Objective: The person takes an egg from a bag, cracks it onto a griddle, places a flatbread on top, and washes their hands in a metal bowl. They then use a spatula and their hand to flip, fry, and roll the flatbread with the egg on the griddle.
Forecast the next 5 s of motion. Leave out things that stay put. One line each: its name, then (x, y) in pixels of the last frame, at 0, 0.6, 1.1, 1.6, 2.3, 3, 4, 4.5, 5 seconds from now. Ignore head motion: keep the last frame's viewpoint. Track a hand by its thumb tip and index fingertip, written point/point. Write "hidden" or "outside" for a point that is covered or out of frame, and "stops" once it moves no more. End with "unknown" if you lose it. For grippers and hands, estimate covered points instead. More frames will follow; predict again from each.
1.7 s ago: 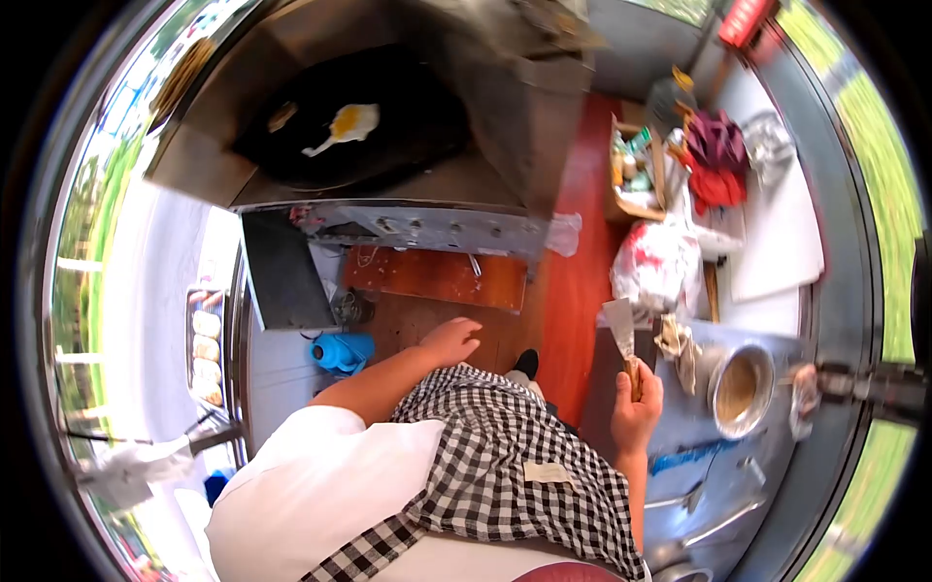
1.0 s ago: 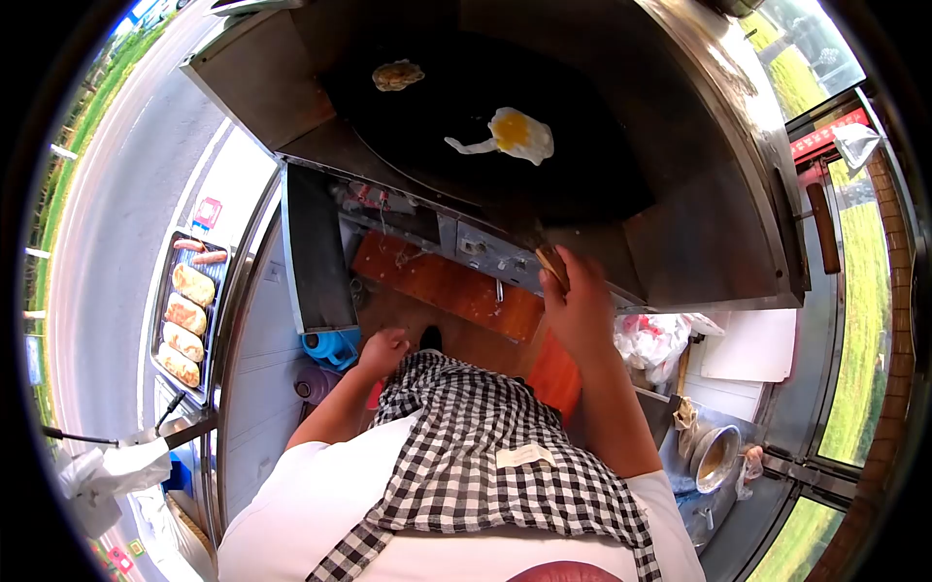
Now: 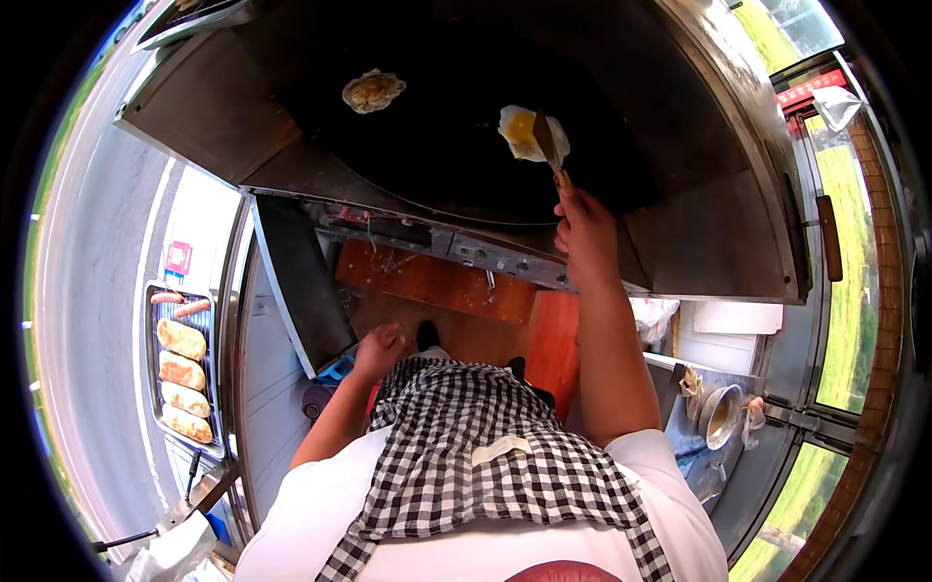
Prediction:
metal spatula with wooden handle: (555, 163) (570, 198) (574, 227) (575, 171) (574, 153) (530, 157) (530, 220) (487, 196) (464, 165)
browned fried egg: (373, 92) (373, 92) (373, 92) (373, 92) (373, 92) (373, 92) (373, 92) (373, 92) (422, 120)
fried egg with yellow yolk: (532, 135) (549, 134) (549, 134) (560, 129) (554, 121) (509, 132) (583, 125) stops
left hand: (402, 340)/(395, 328) (404, 337)/(399, 326) (398, 337)/(396, 326) (392, 336)/(387, 325) (390, 334)/(385, 323) (384, 337)/(378, 325) (396, 323)/(392, 309) (390, 321)/(388, 306) (346, 222)/(344, 201)
right hand: (566, 189)/(555, 192) (575, 231)/(587, 215) (581, 255)/(596, 232) (575, 189)/(591, 172) (574, 171)/(591, 153) (556, 176)/(525, 175) (537, 246)/(550, 223) (493, 221)/(508, 197) (471, 189)/(484, 164)

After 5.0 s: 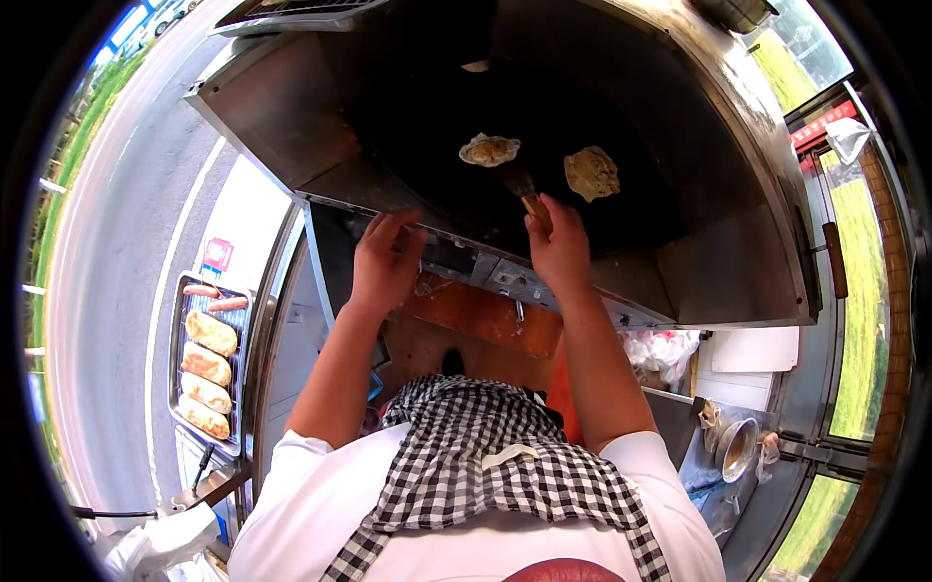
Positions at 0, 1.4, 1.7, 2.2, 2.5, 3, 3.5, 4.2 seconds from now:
metal spatula with wooden handle: (526, 195) (578, 219) (579, 233) (584, 254) (592, 261) (622, 278) (611, 279) (643, 306)
browned fried egg: (489, 150) (493, 162) (466, 171) (461, 117) outside outside stops
left hand: (420, 234)/(419, 214) (479, 155)/(478, 145) (449, 171)/(443, 159) (434, 79)/(430, 76) outside outside (410, 209)/(408, 193) (512, 271)/(514, 253)
right hand: (531, 217)/(543, 196) (579, 245)/(593, 225) (584, 262)/(597, 242) (589, 284)/(597, 263) (601, 293)/(610, 274) (622, 306)/(634, 286) (615, 311)/(627, 291) (646, 336)/(657, 315)

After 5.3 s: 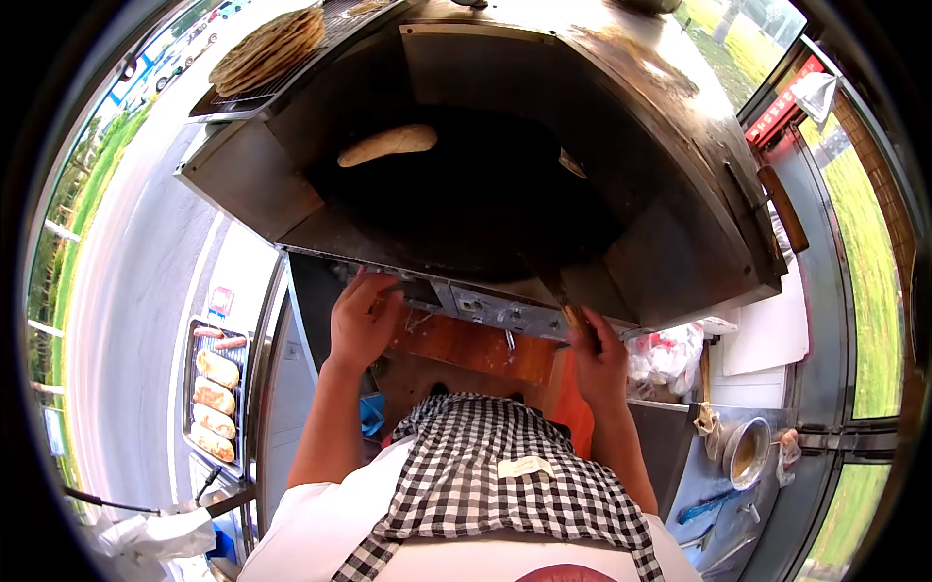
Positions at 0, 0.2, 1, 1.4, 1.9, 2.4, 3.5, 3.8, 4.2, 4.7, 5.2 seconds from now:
metal spatula with wooden handle: (564, 301) (557, 303) (530, 300) (550, 309) (560, 308) (552, 305) (569, 327) (560, 323) (554, 318) (580, 322) (683, 400)
oblong toasted flatbread: (387, 144) (387, 144) (380, 152) (401, 150) (414, 179) (414, 179) (431, 203) (462, 209) stops
left hand: (395, 293)/(392, 280) (388, 278)/(385, 265) (362, 182)/(356, 170) (384, 159)/(376, 147) (375, 183)/(364, 174) (381, 218)/(375, 202) (435, 228)/(433, 204) (352, 236)/(347, 226) (338, 266)/(336, 262) (402, 295)/(400, 292) (470, 340)/(466, 336)
right hand: (573, 332)/(584, 310) (568, 336)/(579, 313) (541, 333)/(555, 313) (558, 346)/(572, 327) (567, 342)/(580, 323) (561, 334)/(572, 313) (578, 356)/(588, 336) (567, 350)/(580, 328) (559, 345)/(573, 322) (575, 354)/(593, 333) (664, 425)/(677, 418)

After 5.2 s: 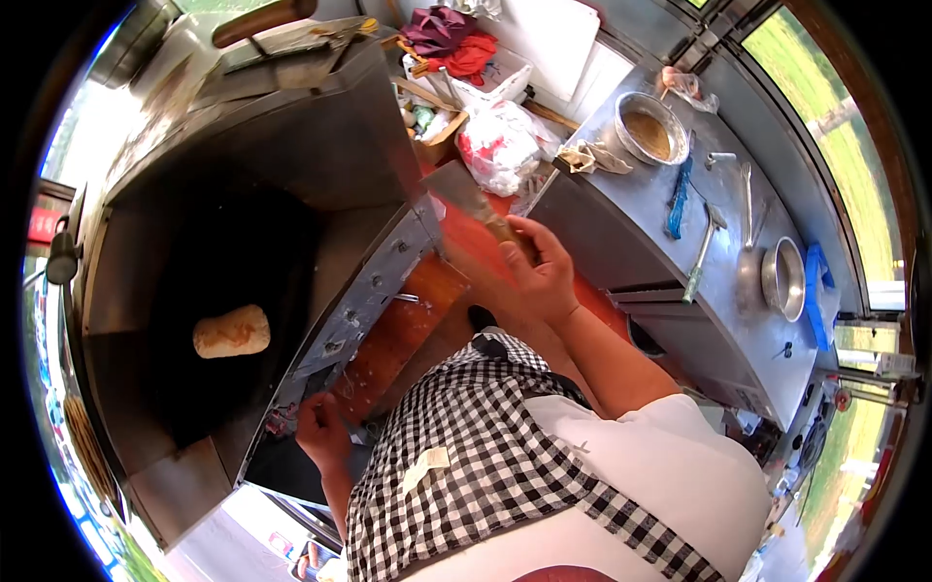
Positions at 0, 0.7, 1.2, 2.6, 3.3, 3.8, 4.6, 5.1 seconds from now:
metal spatula with wooden handle: (484, 214) (647, 212) (644, 207) stops
left hand: (328, 396)/(324, 397) (342, 395)/(338, 393) (352, 407)/(347, 405) (338, 437)/(336, 433) (340, 440)/(335, 437) (343, 446)/(333, 441) (347, 443)/(339, 438) (353, 441)/(343, 436)
right hand: (508, 245)/(514, 221) (641, 221)/(655, 223) (636, 224)/(656, 220) (507, 243)/(519, 251) (516, 282)/(518, 284) (509, 271)/(514, 270) (504, 275)/(508, 279) (506, 284)/(510, 288)

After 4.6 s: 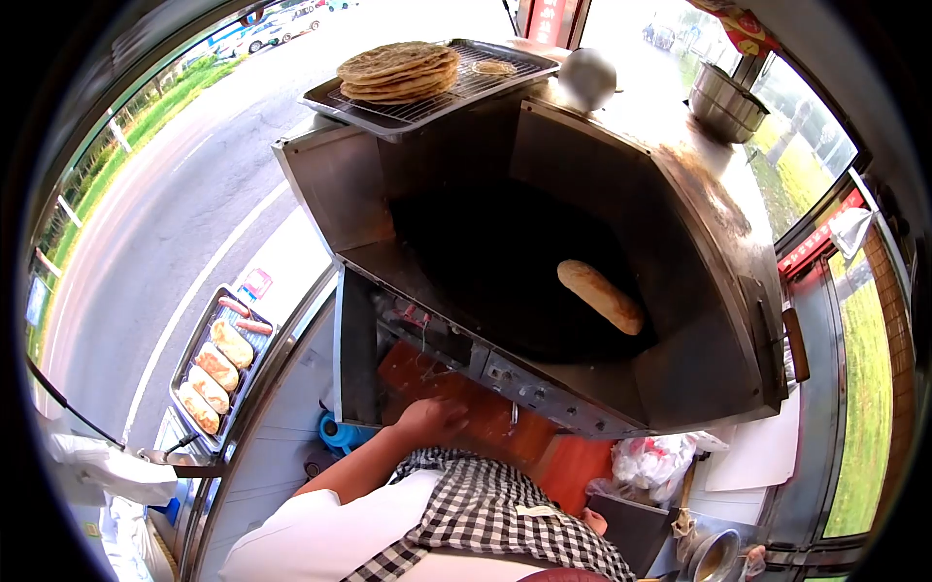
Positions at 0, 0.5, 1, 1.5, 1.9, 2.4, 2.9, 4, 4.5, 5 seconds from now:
left hand: (464, 424)/(463, 412) (468, 430)/(468, 417) (470, 436)/(468, 427) (463, 437)/(461, 425) (451, 438)/(446, 432) (468, 434)/(467, 427) (481, 439)/(482, 428) (478, 446)/(476, 437) (458, 471)/(455, 461) (410, 466)/(408, 457)
right hand: (586, 507)/(582, 511) (577, 510)/(573, 514) (574, 503)/(570, 506) (578, 496)/(574, 499) (584, 496)/(580, 500) (582, 504)/(578, 508) (579, 510)/(574, 512) (578, 513)/(576, 514) (586, 487)/(584, 490) (569, 497)/(569, 499)

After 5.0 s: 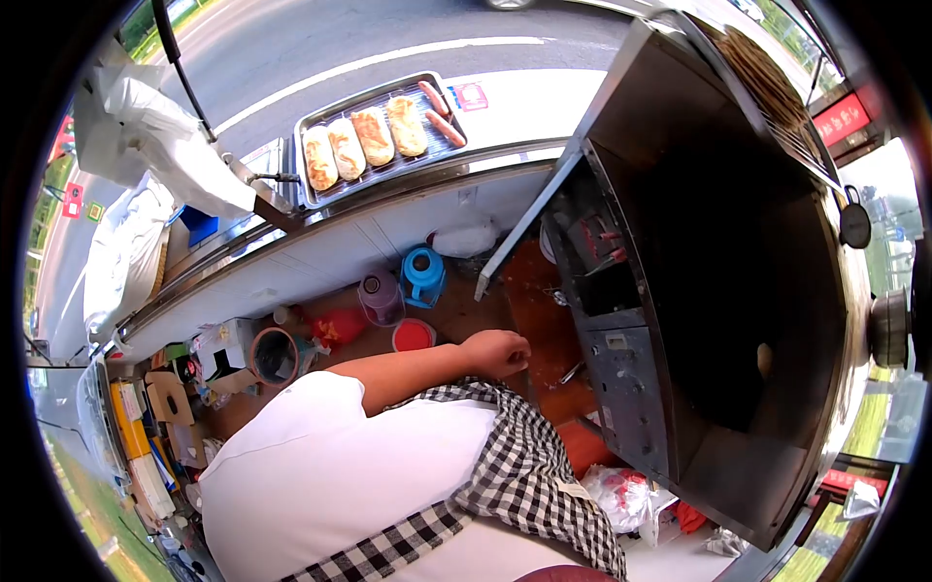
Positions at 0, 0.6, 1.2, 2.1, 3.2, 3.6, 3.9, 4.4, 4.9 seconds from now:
left hand: (521, 367)/(523, 357) (414, 357)/(410, 351) (385, 429)/(382, 431) (339, 403)/(339, 406) (357, 398)/(354, 402) (354, 396)/(351, 401) (355, 393)/(352, 398) (359, 388)/(355, 393) (361, 386)/(356, 390)
right hand: (563, 480)/(561, 481) (568, 412)/(564, 413) (564, 389)/(563, 392) (547, 415)/(543, 418) (553, 445)/(548, 449) (550, 440)/(546, 439) (549, 440)/(545, 439) (551, 443)/(547, 443) (543, 445)/(539, 444)

